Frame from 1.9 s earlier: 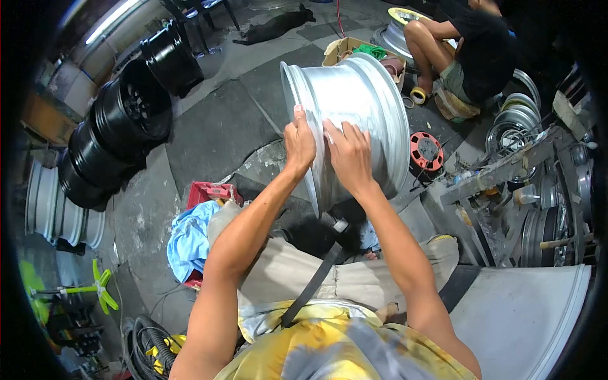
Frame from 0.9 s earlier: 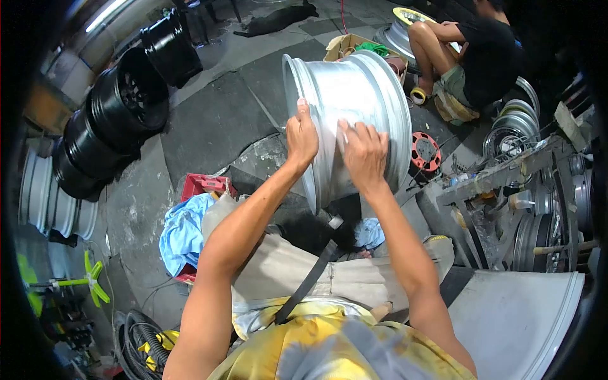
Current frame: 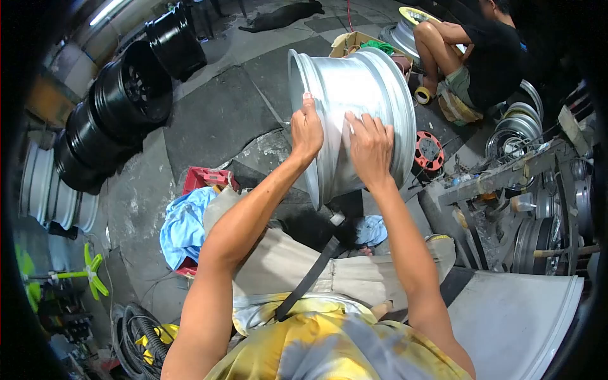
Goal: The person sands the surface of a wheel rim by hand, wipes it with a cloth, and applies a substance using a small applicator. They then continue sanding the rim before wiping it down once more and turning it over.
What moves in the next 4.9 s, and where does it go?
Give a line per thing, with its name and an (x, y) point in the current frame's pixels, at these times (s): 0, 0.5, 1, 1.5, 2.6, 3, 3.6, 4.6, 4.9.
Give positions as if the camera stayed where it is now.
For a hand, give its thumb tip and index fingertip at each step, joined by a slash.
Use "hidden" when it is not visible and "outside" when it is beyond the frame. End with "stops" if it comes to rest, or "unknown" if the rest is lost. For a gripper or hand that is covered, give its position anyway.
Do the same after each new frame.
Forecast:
small piece of sandpaper: (351, 129) (337, 124) (344, 130) (356, 144) (368, 128) (365, 121) (367, 141) (345, 165) (357, 145)
left hand: (305, 93)/(317, 122) (300, 84)/(316, 112) (297, 81)/(322, 103) (301, 84)/(323, 109) stops
right hand: (354, 130)/(350, 114) (343, 132)/(334, 110) (351, 138)/(344, 117) (358, 149)/(353, 128) (367, 137)/(365, 118) (367, 130)/(363, 110) (367, 150)/(364, 129) (341, 173)/(339, 153) (356, 150)/(356, 130)

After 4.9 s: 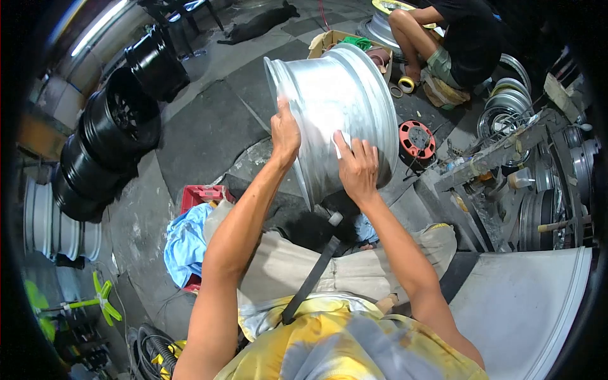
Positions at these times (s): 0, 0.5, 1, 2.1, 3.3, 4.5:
small piece of sandpaper: (342, 144) (334, 130) (353, 141) (335, 119) (301, 225) (301, 225)
small blue cloth: (366, 228) (366, 228) (366, 228) (366, 228) (363, 227) (258, 60)
left hand: (278, 96)/(303, 118) (276, 95)/(304, 119) (277, 95)/(298, 122) (273, 88)/(299, 107) (267, 72)/(284, 87) (278, 94)/(298, 111)
right hand: (340, 150)/(337, 130) (341, 142)/(335, 119) (354, 143)/(347, 124) (338, 127)/(333, 108) (358, 223)/(363, 216) (269, 60)/(273, 61)

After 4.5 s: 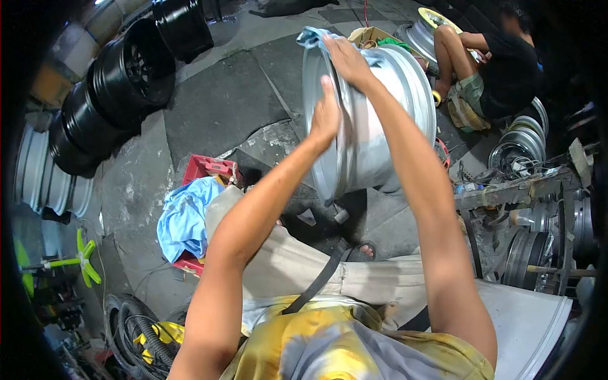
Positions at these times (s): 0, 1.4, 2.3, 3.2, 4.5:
silver wheel rim: (369, 119) (369, 116) (379, 134) stops
small blue cloth: (318, 40) hidden (337, 227) stops
left hand: (325, 81)/(337, 103) (331, 67)/(328, 86) (386, 108)/(381, 140) (404, 156)/(387, 145) (310, 95)/(301, 90)
right hand: (325, 42)/(324, 45) (357, 212)/(352, 204) (379, 187)/(391, 175) (453, 136)/(456, 124) (392, 122)/(401, 114)

